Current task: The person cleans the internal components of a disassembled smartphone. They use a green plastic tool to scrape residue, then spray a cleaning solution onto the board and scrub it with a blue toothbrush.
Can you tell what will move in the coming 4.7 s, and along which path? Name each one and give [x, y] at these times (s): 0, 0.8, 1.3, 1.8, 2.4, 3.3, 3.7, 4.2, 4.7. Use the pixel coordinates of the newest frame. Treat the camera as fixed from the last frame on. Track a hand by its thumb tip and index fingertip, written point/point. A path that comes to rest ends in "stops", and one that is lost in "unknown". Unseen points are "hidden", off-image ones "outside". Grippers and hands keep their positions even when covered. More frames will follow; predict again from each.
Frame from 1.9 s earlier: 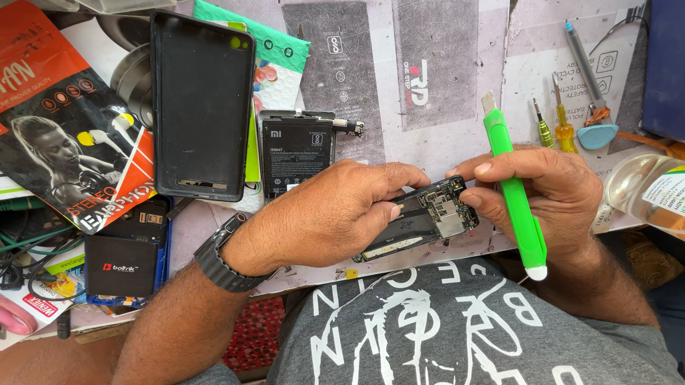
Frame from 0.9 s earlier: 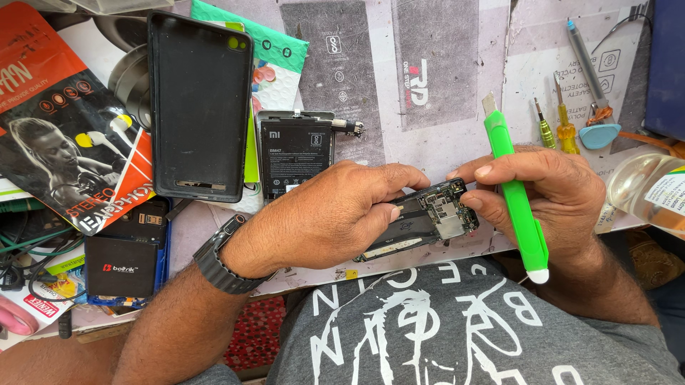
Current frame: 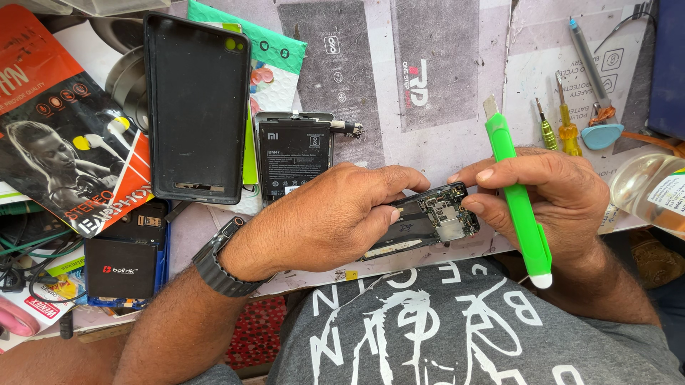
right hand: [474, 199]/[483, 173] [473, 200]/[483, 175] [471, 200]/[483, 175] [471, 205]/[486, 177] [472, 207]/[485, 179] [469, 202]/[481, 174] [469, 203]/[482, 175] [470, 211]/[484, 182] [467, 211]/[482, 183]

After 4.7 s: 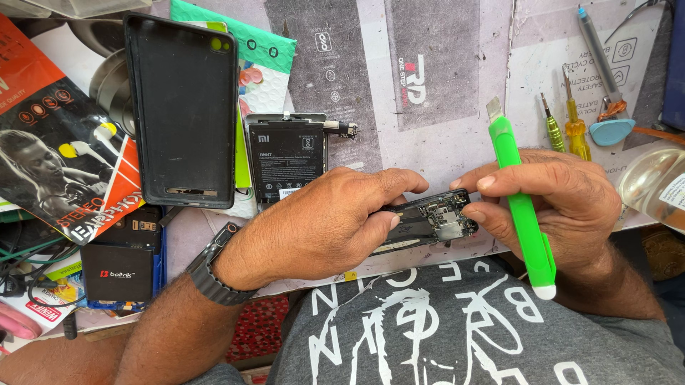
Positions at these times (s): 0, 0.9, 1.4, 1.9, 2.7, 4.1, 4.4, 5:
disassembled smartphone with exposed circuit board: [413, 224] [412, 223] [410, 222] [407, 220] [406, 221] [441, 241] [462, 242] [443, 225]
green plastic utility knife: [521, 204] [519, 204] [516, 202] [517, 195] [514, 192] [598, 230] [654, 236] [600, 233]
left hand: [394, 221]/[422, 189] [393, 220]/[421, 185] [391, 219]/[423, 189] [387, 218]/[418, 184] [391, 217]/[424, 179] [420, 254]/[449, 188] [433, 288]/[472, 247] [409, 248]/[491, 262]
right hand: [469, 211]/[485, 182] [468, 212]/[484, 180] [460, 210]/[477, 178] [466, 200]/[483, 172] [462, 196]/[477, 167] [506, 217]/[545, 198] [548, 218]/[608, 198] [506, 206]/[577, 214]

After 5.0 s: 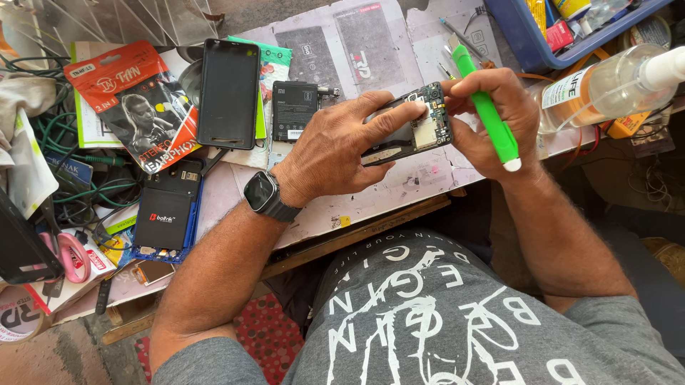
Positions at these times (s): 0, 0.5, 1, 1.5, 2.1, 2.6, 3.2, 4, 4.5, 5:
disassembled smartphone with exposed circuit board: [401, 125] [404, 133] [381, 134] [382, 137] [396, 152] [393, 146] stops
green plastic utility knife: [485, 105] [495, 102] [483, 98] [484, 103] [475, 108] [477, 101] [504, 132] [490, 120] [480, 113] [464, 172]
left hand: [390, 167]/[420, 105] [394, 175]/[417, 111] [361, 102]/[412, 118] [359, 100]/[410, 121] [401, 169]/[402, 108] [389, 151]/[397, 127] [381, 152]/[390, 121] [383, 148]/[389, 116] [381, 150]/[393, 131] [381, 146]/[387, 132]
right hand: [438, 118]/[461, 88] [444, 112]/[471, 85] [439, 99]/[453, 87] [441, 104]/[455, 94] [445, 122]/[452, 92] [446, 105]/[459, 90] [481, 127]/[489, 109] [477, 123]/[478, 99] [447, 119]/[459, 102] [441, 172]/[444, 152]

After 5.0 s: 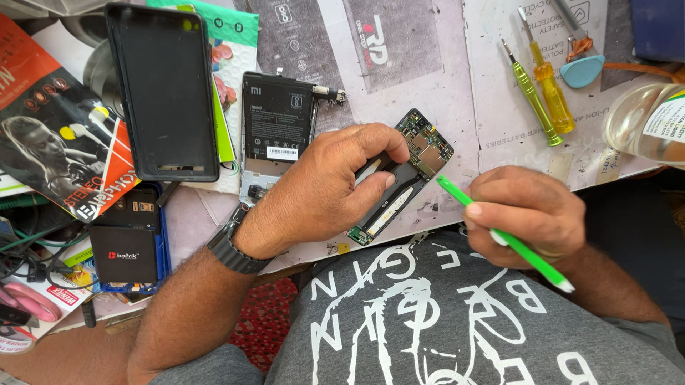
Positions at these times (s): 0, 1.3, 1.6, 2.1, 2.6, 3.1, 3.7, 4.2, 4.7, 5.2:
green plastic utility knife: [502, 232] [469, 237] [452, 235] [465, 233] [477, 223] [448, 231] [444, 231] [445, 232] stops
left hand: [389, 179]/[399, 158] [389, 182]/[400, 160] [390, 179]/[386, 143] [388, 179]/[384, 141] [388, 177]/[384, 141] [389, 179]/[384, 140] [390, 176]/[385, 135] [390, 177]/[385, 133] stops
right hand: [469, 212]/[479, 205] [435, 210]/[439, 205] [424, 219]/[426, 215] [437, 205]/[439, 202] [439, 202]/[446, 191] [426, 220]/[420, 212] [431, 221]/[420, 215] [428, 220]/[420, 216] stops

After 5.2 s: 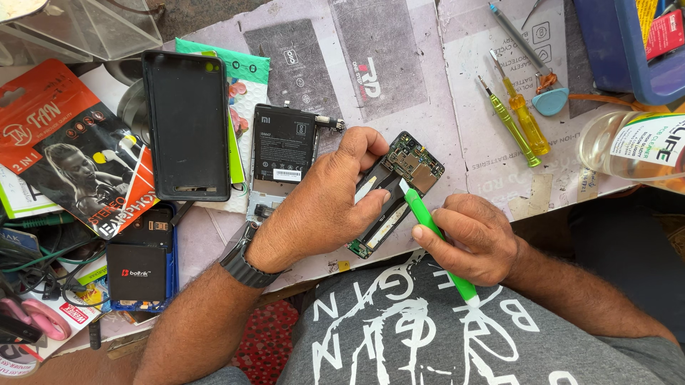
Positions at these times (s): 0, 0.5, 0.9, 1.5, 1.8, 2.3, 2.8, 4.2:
green plastic utility knife: [439, 244] [468, 245] [509, 180] [506, 185] [524, 191] [527, 187] [528, 188] [522, 189]
left hand: [383, 192]/[382, 148] [384, 197]/[385, 151] stops
right hand: [422, 236]/[416, 228] [430, 229]/[436, 219] [465, 176]/[477, 159] [459, 178]/[468, 162] [477, 181]/[484, 168] [481, 172]/[491, 162] [481, 173]/[490, 163] [473, 178]/[485, 164]

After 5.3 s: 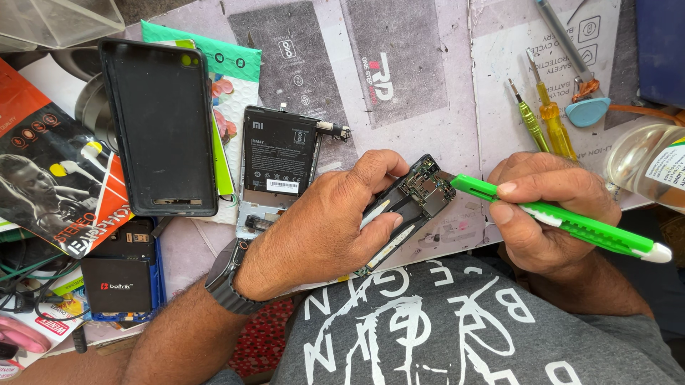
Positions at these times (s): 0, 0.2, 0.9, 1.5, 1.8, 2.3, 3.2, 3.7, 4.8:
disassembled smartphone with exposed circuit board: [400, 215] [400, 213] [399, 212] [399, 212] [399, 212] [398, 215] [391, 222] [391, 212] [392, 203]
green plastic utility knife: [555, 216] [555, 215] [555, 215] [555, 216] [556, 215] [559, 218] [546, 229] [503, 199] [517, 160]
left hand: [396, 219]/[401, 171] [395, 218]/[401, 173] [396, 218]/[400, 170] [395, 217]/[402, 171] [396, 217]/[400, 169] [393, 217]/[398, 170] [386, 214]/[395, 172] [389, 202]/[400, 162] [391, 192]/[397, 147]
right hand: [497, 198]/[514, 182] [496, 197]/[513, 183] [495, 196]/[513, 182] [499, 197]/[513, 182] [500, 197]/[514, 182] [501, 195]/[519, 182] [497, 201]/[536, 213] [496, 200]/[475, 193] outside

